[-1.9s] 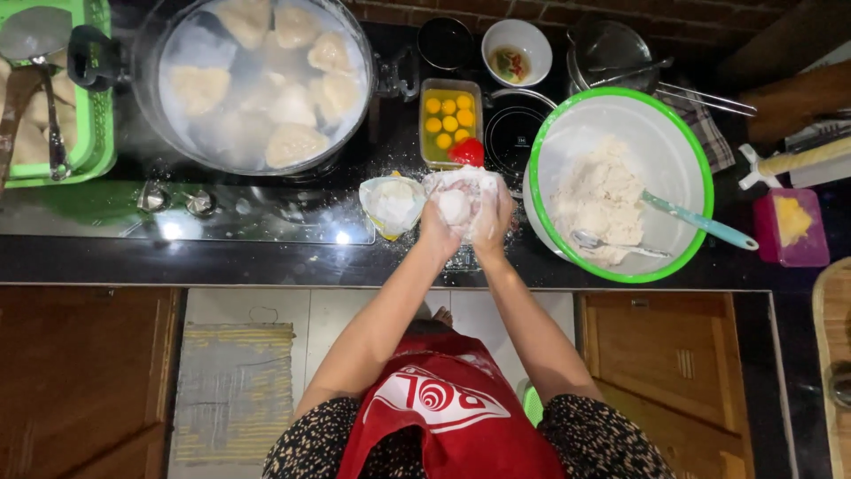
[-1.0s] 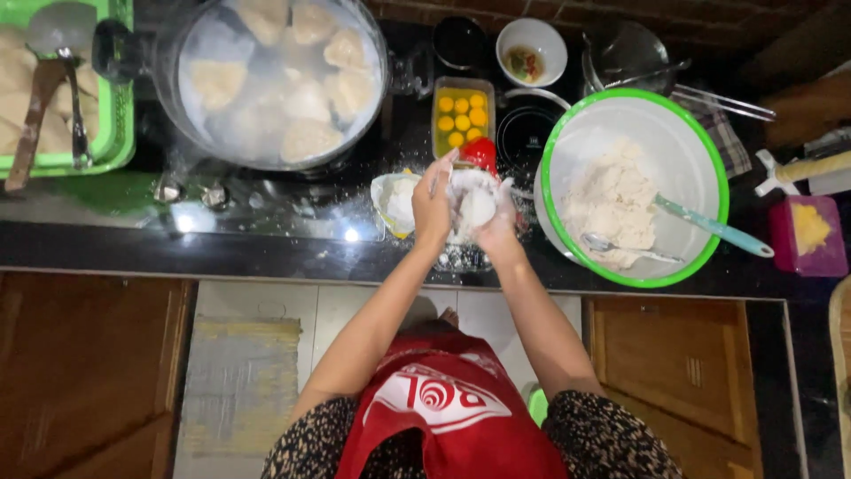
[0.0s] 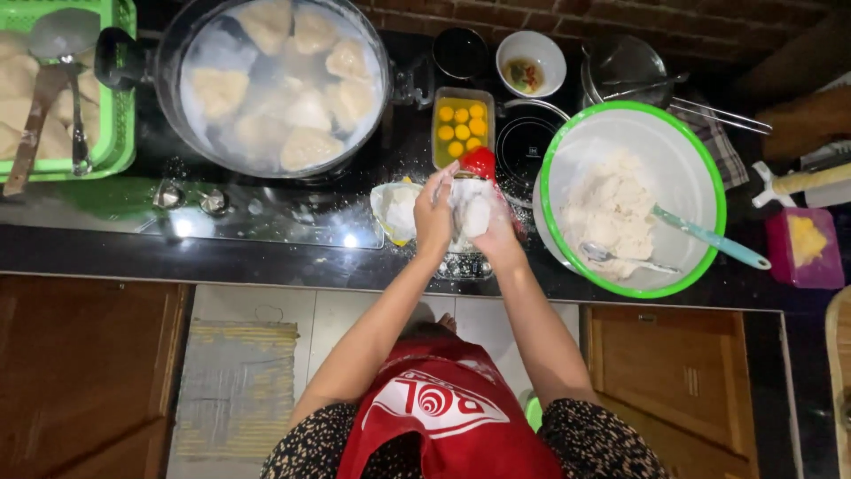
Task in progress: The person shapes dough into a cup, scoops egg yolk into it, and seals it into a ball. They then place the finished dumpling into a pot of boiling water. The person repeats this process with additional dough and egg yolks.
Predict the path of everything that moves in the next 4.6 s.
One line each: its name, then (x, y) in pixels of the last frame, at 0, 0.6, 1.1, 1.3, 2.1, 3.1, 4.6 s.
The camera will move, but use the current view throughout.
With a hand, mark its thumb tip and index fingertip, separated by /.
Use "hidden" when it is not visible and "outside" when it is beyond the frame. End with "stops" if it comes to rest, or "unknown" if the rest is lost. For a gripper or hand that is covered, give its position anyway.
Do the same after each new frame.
floured piece of white dough: (476, 216) (476, 215) (470, 222) (473, 211) (364, 212) (389, 207) (462, 190)
left hand: (448, 179)/(457, 165) (441, 177)/(453, 160) (442, 181)/(454, 164) (445, 184)/(453, 165) (351, 188)/(356, 181) (369, 184)/(385, 164) (435, 167)/(461, 169)
right hand: (488, 178)/(470, 187) (497, 172)/(464, 178) (477, 186)/(465, 194) (489, 174)/(469, 186) (407, 216)/(409, 211) (424, 199)/(419, 185) (468, 198)/(464, 171)

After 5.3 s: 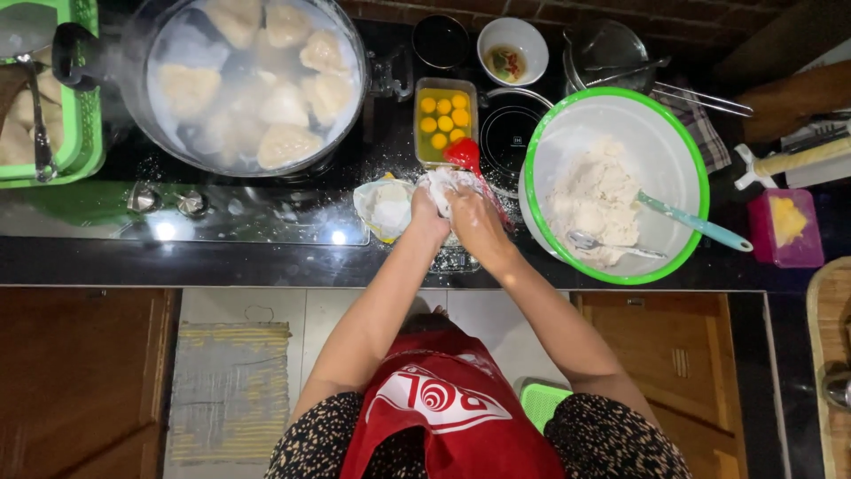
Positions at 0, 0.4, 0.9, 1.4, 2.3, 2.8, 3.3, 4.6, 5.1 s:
floured piece of white dough: (441, 197) (445, 198) (446, 203) (449, 203) (451, 201) (441, 213) (422, 218) (366, 206) (400, 200)
left hand: (428, 178)/(446, 177) (432, 162)/(449, 160) (436, 150)/(457, 149) (438, 165)/(456, 158) (439, 176)/(454, 173) (431, 181)/(444, 179) (412, 184)/(422, 184) (349, 184)/(361, 176) (389, 175)/(397, 171)
right hand: (454, 211)/(444, 199) (453, 207)/(448, 188) (458, 213)/(447, 201) (461, 214)/(456, 198) (454, 213)/(454, 188) (452, 219)/(447, 201) (438, 219)/(428, 207) (396, 202)/(396, 203) (416, 196)/(425, 170)

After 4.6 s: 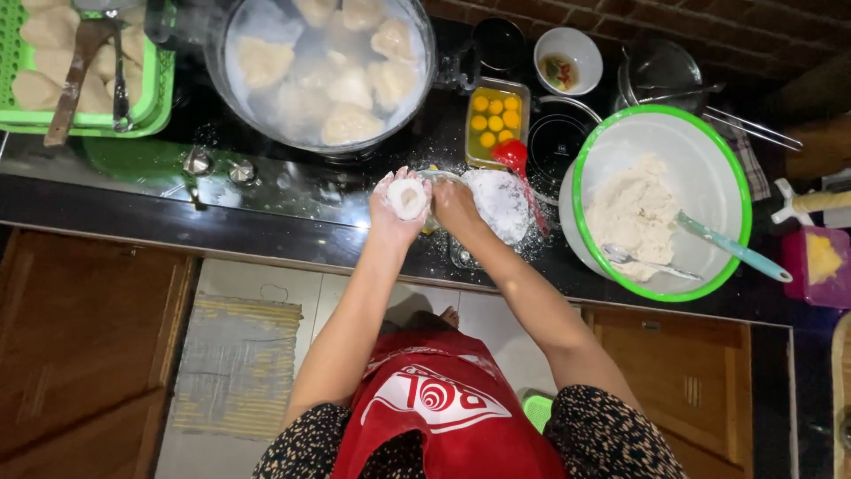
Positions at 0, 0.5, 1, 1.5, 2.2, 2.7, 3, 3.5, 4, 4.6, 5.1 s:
floured piece of white dough: (407, 197) (441, 195) (489, 187) (478, 200) (489, 198) (485, 209) (484, 212) (508, 195) (489, 212) (493, 216) (516, 196)
left hand: (394, 174)/(406, 167) (434, 169)/(443, 166) (479, 154)/(502, 160) (470, 174)/(488, 179) (479, 163)/(502, 165) (479, 176)/(499, 178) (475, 183)/(493, 185) (492, 169)/(511, 166) (481, 190)/(498, 192) (485, 196)/(497, 198) (492, 195)/(505, 196)
right hand: (434, 197)/(433, 198) (463, 191)/(474, 167) (502, 196)/(493, 170) (491, 212)/(482, 196) (502, 211)/(495, 190) (498, 217)/(491, 208) (498, 218)/(490, 214) (519, 215)/(512, 176) (505, 220)/(498, 209) (504, 224)/(498, 218) (524, 209)/(529, 170)

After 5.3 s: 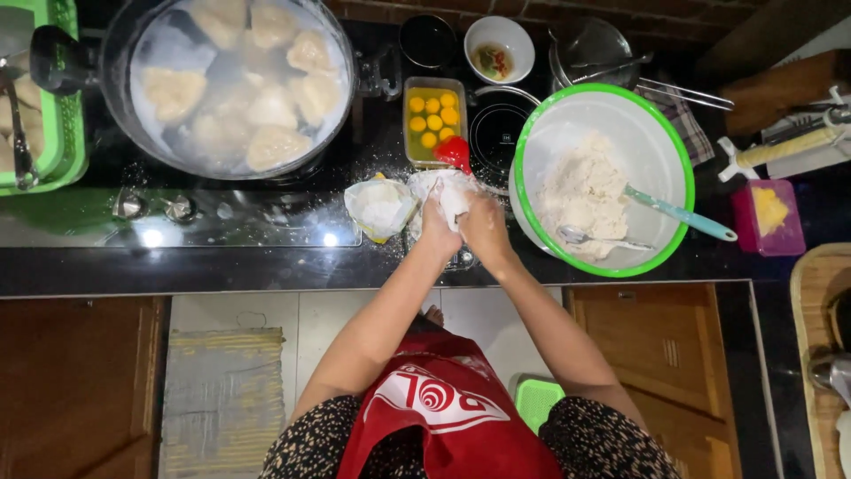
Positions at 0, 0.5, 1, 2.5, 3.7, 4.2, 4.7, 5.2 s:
floured piece of white dough: (453, 205) (447, 212) (446, 216) (359, 208) (430, 189) (425, 202) (441, 188) (441, 208)
left hand: (445, 193)/(458, 193) (442, 191)/(456, 190) (437, 189)/(451, 187) (344, 183)/(355, 177) (415, 161)/(435, 159) (418, 175)/(438, 174) (423, 163)/(442, 165) (431, 164)/(447, 166)
right hand: (469, 214)/(463, 197) (456, 222)/(455, 212) (454, 222)/(450, 212) (373, 205)/(375, 201) (445, 196)/(431, 168) (436, 212)/(428, 203) (438, 198)/(433, 178) (451, 213)/(445, 198)

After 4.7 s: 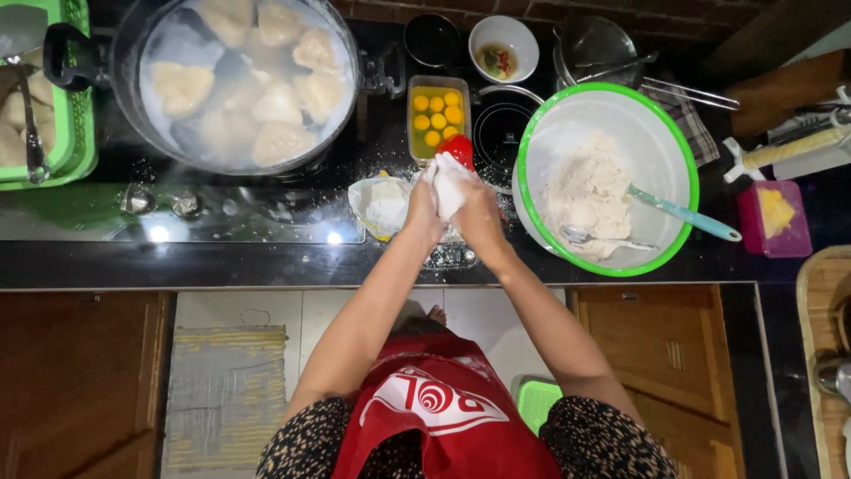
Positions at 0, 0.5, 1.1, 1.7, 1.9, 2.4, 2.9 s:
floured piece of white dough: (449, 188) (449, 207) (446, 216) (458, 214) (457, 227) stops
left hand: (433, 163)/(451, 164) (441, 163)/(456, 165) (437, 169)/(456, 169) (449, 185)/(468, 183) (448, 191)/(468, 189) (447, 199)/(466, 194) (446, 205)/(464, 197)
right hand: (447, 198)/(442, 177) (459, 212)/(453, 197) (457, 220)/(451, 215) (467, 217)/(464, 196) (468, 230)/(461, 215) (467, 227)/(460, 226) (474, 208)/(472, 206)

